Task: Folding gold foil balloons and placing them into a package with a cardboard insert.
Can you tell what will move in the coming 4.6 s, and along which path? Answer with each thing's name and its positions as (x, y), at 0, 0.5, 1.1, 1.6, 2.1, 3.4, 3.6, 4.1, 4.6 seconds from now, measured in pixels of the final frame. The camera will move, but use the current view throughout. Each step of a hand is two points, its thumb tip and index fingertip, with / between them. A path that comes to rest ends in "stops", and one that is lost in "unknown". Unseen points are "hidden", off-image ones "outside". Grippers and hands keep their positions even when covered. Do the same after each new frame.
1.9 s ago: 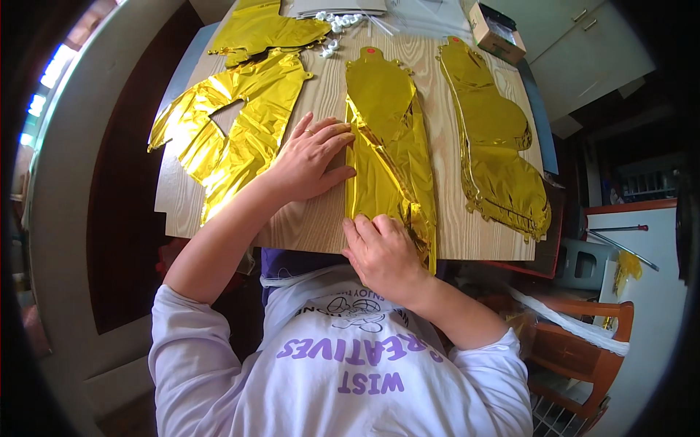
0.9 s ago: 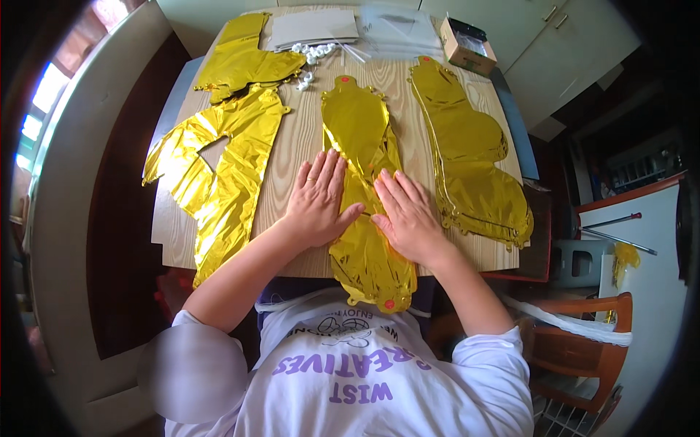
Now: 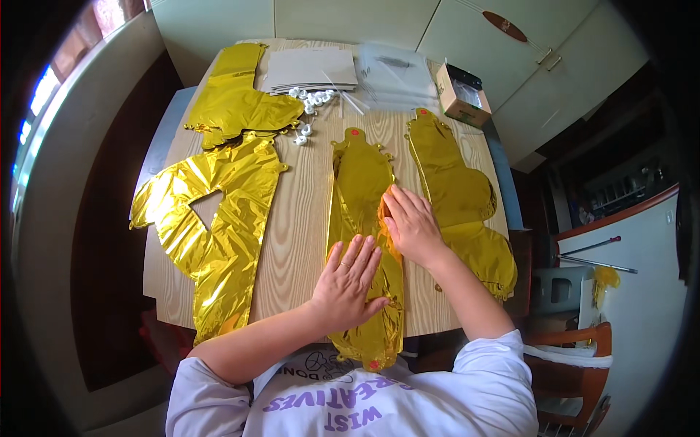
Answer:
folded gold foil balloon bundle: (366, 243) (366, 238) (373, 219) (368, 219) (369, 219) (355, 259) (356, 279) (355, 297) (355, 298)
cardboard insert printed FALL: (312, 67) (312, 67) (312, 67) (310, 64) (305, 54) (363, 257) (364, 279) (362, 290) (362, 290)
left hand: (387, 301)/(375, 250) (388, 299)/(376, 249) (391, 303)/(380, 258) (391, 305)/(382, 261) (393, 303)/(384, 256) (319, 270)/(335, 258) (309, 292)/(333, 280) (311, 334)/(329, 316) (308, 336)/(328, 312)
right hand: (388, 220)/(389, 195) (381, 137)/(381, 125) (362, 86)/(373, 76) (317, 79)/(323, 69) (317, 67)/(317, 69) (388, 338)/(382, 326) (381, 357)/(377, 349) (396, 354)/(390, 345) (402, 330)/(398, 306)

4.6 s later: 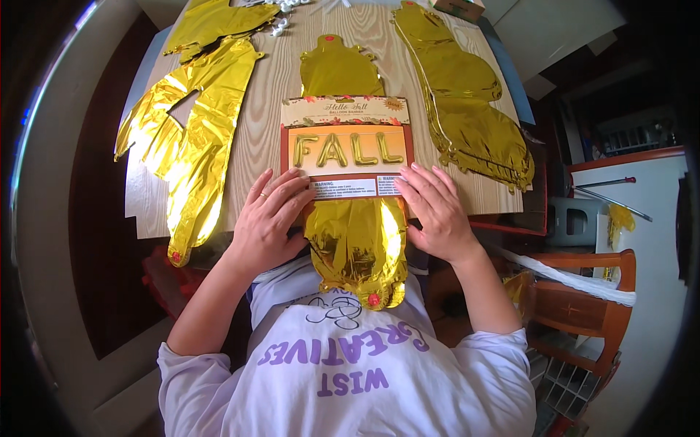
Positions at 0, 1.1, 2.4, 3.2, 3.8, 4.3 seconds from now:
folded gold foil balloon bundle: (350, 184) (350, 152) (347, 150) (341, 97) (345, 79) (345, 82)
cardboard insert printed FALL: (347, 149) (346, 150) (346, 168) (347, 180) (351, 155) (353, 157)
left hand: (295, 228)/(314, 190) (328, 206)/(328, 182) (345, 259)/(373, 208) (332, 260)/(347, 251) (316, 225)/(323, 188) (311, 220)/(304, 213)
right hand: (408, 218)/(399, 181) (400, 195)/(404, 150) (395, 129)/(406, 113) (391, 130)/(397, 122) (369, 223)/(369, 184) (369, 216)/(371, 191)

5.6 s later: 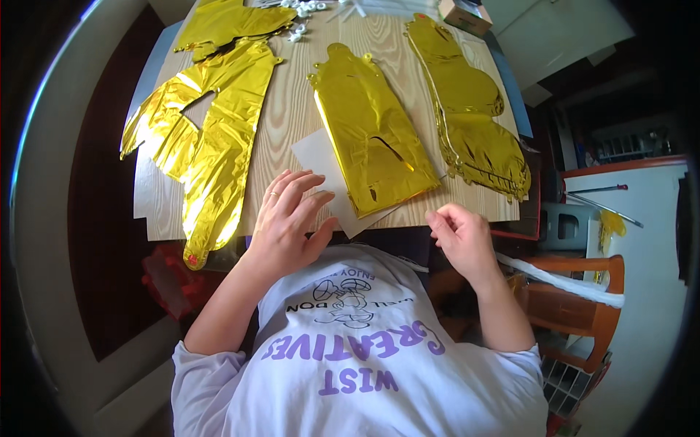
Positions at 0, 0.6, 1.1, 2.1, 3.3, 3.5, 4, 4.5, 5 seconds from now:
folded gold foil balloon bundle: (370, 137) (368, 125) (373, 128) (367, 135) (366, 122) (368, 137) (372, 126) (360, 128) (372, 157)
cardboard insert printed FALL: (355, 175) (375, 161) (376, 165) (373, 168) (372, 165) (375, 166) (379, 164) (371, 166) (374, 201)
left hand: (327, 221)/(329, 194) (342, 219)/(332, 154) (335, 210)/(360, 178) (327, 215)/(344, 187) (390, 179)/(410, 158) (366, 127)/(383, 102) (357, 189)/(353, 143) (375, 198)/(342, 143) (367, 234)/(345, 168)
right hand: (422, 211)/(429, 221) (352, 195)/(386, 149) (352, 213)/(372, 166) (350, 245)/(347, 204) (355, 248)/(338, 213) (357, 243)/(338, 211) (382, 220)/(379, 177) (374, 174)/(393, 127) (389, 209)/(409, 164)

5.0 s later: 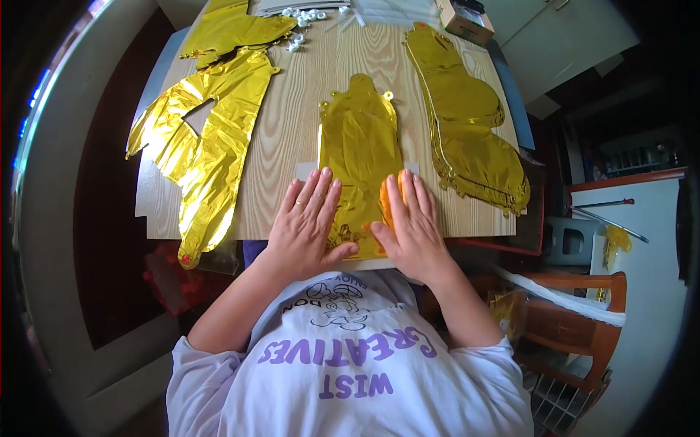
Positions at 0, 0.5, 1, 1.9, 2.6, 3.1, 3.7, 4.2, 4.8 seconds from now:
folded gold foil balloon bundle: (360, 169) (361, 205) (349, 231) (362, 279) (366, 238) (373, 204) (366, 202) (364, 210) (367, 197)
cardboard insert printed FALL: (361, 213) (357, 241) (344, 267) (361, 295) (367, 251) (367, 212) (369, 211) (368, 218) (371, 204)
left hand: (355, 245)/(334, 180) (333, 273)/(313, 206) (308, 228)/(289, 184) (318, 265)/(315, 242) (315, 191)/(295, 191) (372, 206)/(366, 151) (363, 159)/(360, 146) (360, 165)/(357, 155) (359, 169)/(352, 127)
right hand: (377, 221)/(399, 176) (403, 252)/(401, 243) (403, 268)/(400, 255) (422, 274)/(414, 255) (414, 201)/(411, 198) (405, 164)/(403, 166) (417, 156)/(413, 158) (413, 159)/(410, 161) (410, 149)/(418, 136)

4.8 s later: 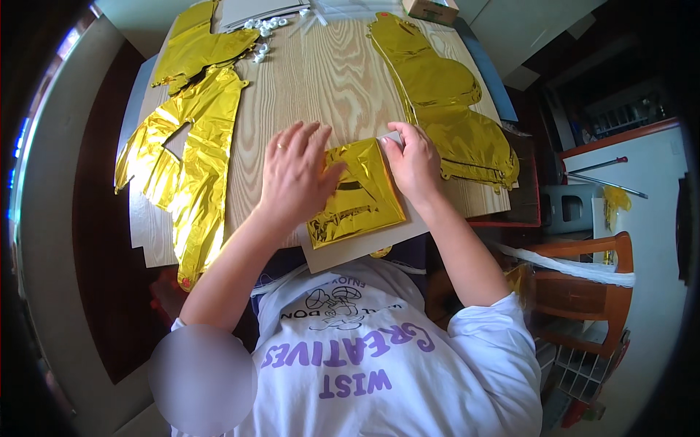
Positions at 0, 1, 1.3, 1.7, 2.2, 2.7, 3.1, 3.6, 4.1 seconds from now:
folded gold foil balloon bundle: (352, 194) (349, 193) (341, 194) (347, 196) (355, 197) (356, 227) (352, 219) (344, 222) (346, 213)
cardboard insert printed FALL: (357, 201) (356, 203) (349, 204) (354, 204) (362, 207) (353, 237) (354, 227) (346, 228) (348, 217)
left hand: (339, 168)/(325, 128) (328, 208)/(306, 149) (286, 211)/(276, 157) (330, 250)/(305, 172) (333, 258)/(314, 176) (331, 219)/(314, 168) (365, 175)/(352, 157) (351, 174)/(335, 183) (348, 149)/(339, 170)
right hand: (387, 140)/(394, 126) (428, 177)/(427, 136) (354, 228)/(361, 175) (354, 200)/(353, 144) (413, 231)/(440, 209) (404, 244)/(414, 223) (407, 230)/(407, 223) (406, 230)/(407, 216) (410, 221)/(412, 209)

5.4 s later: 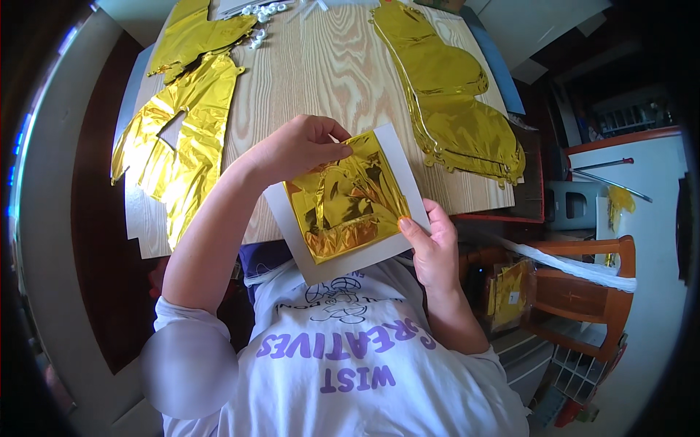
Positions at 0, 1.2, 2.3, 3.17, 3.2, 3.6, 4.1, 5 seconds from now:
folded gold foil balloon bundle: (348, 199) (356, 199) (342, 203) (342, 171) (343, 171) (346, 172) (352, 174) (337, 177)
cardboard insert printed FALL: (348, 204) (354, 207) (346, 212) (343, 181) (344, 181) (346, 186) (350, 192) (331, 148)
left hand: (348, 151)/(346, 148) (352, 219)/(351, 162) (317, 254)/(305, 179) (355, 185)/(314, 133) (355, 186)/(314, 133) (317, 142)/(297, 106) (359, 179)/(341, 129) (341, 185)/(327, 140)
right hand: (404, 217)/(405, 200) (407, 217)/(423, 191) unknown

